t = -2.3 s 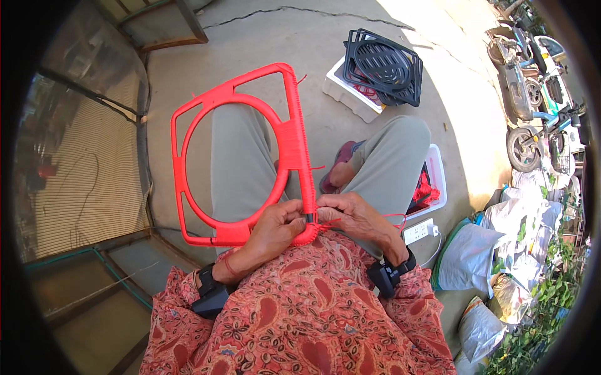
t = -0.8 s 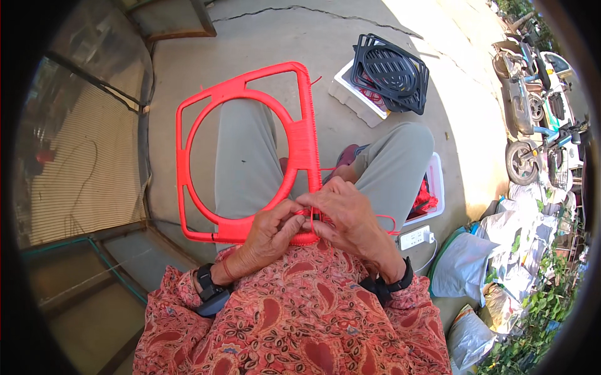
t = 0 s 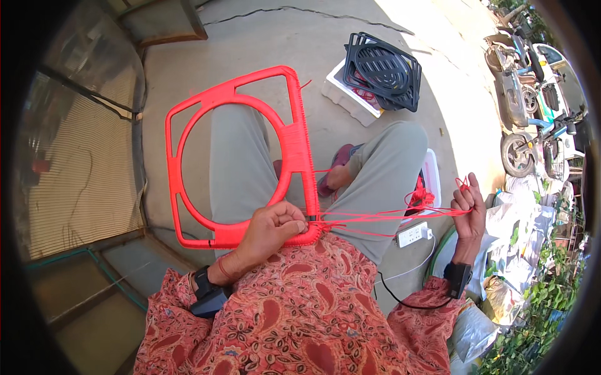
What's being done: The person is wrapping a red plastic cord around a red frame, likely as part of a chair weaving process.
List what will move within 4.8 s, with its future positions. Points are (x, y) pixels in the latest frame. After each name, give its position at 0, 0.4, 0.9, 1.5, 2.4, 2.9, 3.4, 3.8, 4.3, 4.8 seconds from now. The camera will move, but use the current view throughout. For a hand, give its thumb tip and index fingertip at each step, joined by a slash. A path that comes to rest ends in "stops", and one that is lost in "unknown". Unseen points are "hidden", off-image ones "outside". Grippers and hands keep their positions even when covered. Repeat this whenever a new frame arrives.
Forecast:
red cord-wrapped frame: (239, 161) (249, 159) (255, 157) (252, 156) (252, 158) (252, 157) (257, 156) (249, 158) stops
red plastic cord: (394, 215) (393, 226) (366, 220) (360, 207) (353, 213) (350, 207) (401, 213) (373, 215) (372, 218) (392, 207)
left hand: (303, 224)/(303, 217) (314, 221)/(315, 220) (310, 216)/(313, 218) (309, 215)/(311, 218) (310, 217)/(313, 220) (311, 219)/(314, 221) (315, 221)/(319, 221) (308, 220)/(312, 219) stops
right hand: (472, 189)/(468, 175) (474, 197)/(469, 193) (375, 236)/(376, 230) (368, 223)/(368, 209) (360, 231)/(358, 219) (354, 221)/(352, 208) (495, 202)/(492, 205) (394, 212)/(390, 204) (400, 212)/(399, 209) (442, 198)/(439, 201)

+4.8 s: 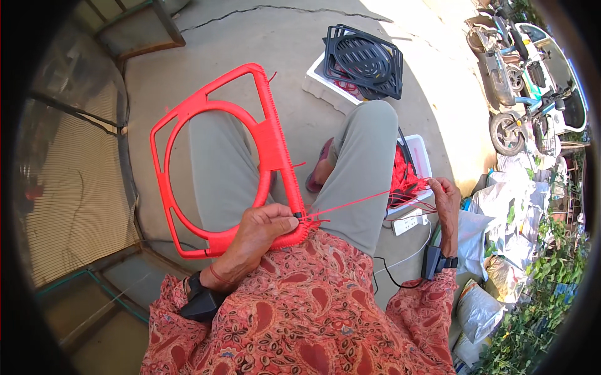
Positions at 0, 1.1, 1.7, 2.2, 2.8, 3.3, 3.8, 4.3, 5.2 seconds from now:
red plastic cord: (380, 195) (367, 210) (330, 216) (326, 212) (316, 211) (295, 202) (316, 192) (330, 199) (323, 216)
left hand: (295, 220)/(299, 217) (296, 219)/(301, 218) (299, 223)/(306, 223) (303, 226)/(316, 222) (297, 235)/(314, 219) (266, 237)/(276, 236) (283, 225)/(296, 232) (303, 225)/(316, 223) (301, 234)/(316, 227)
right hand: (430, 181)/(427, 185) (395, 208)/(392, 207) (329, 224)/(326, 224) (335, 214)/(334, 224) (334, 203)/(333, 212) (314, 205)/(310, 212) (332, 187)/(318, 203) (353, 191)/(348, 213) (345, 214)/(344, 230)

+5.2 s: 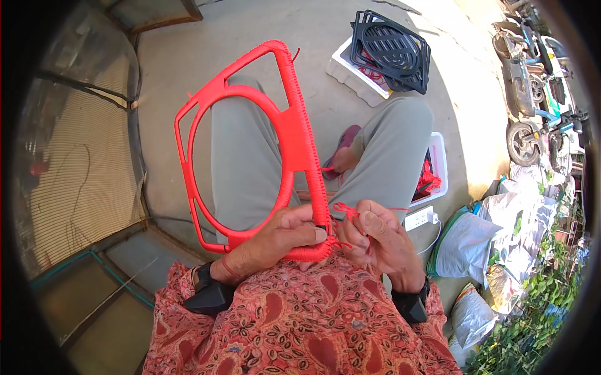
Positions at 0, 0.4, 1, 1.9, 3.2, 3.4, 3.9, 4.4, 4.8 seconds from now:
red plastic cord: (347, 216) (367, 199) (346, 205) (355, 206) (361, 209) (359, 208) (347, 209) (346, 199) (344, 192)
left hand: (322, 231)/(337, 224) (329, 223)/(341, 213) (315, 234)/(312, 216) (322, 253)/(326, 221) (328, 230)/(327, 211) (319, 211)/(321, 209) (328, 217)/(330, 221) (330, 215)/(334, 217) (326, 216)/(336, 213)
right hand: (371, 215)/(367, 231) (369, 192)/(366, 187) (337, 231)/(335, 227) (331, 249)/(342, 225) (341, 237)/(347, 218) (336, 233)/(342, 217) (331, 234)/(338, 220) (351, 203)/(345, 200) (337, 199)/(342, 202)

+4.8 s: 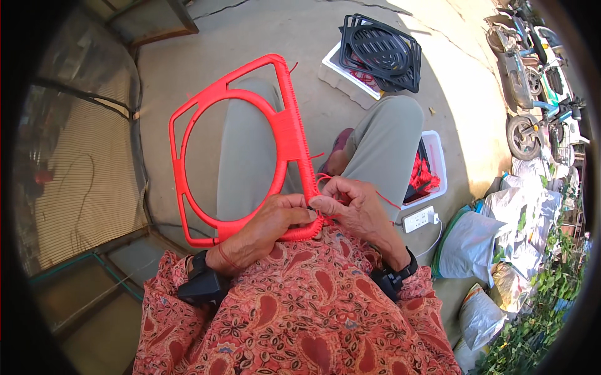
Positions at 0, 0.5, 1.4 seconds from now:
red plastic cord: (328, 188) (331, 189) (355, 195)
left hand: (312, 213)/(323, 211) (312, 217)/(323, 209) (283, 219)/(294, 215)
right hand: (321, 195)/(327, 199) (325, 202)/(329, 205) (389, 170)/(377, 168)

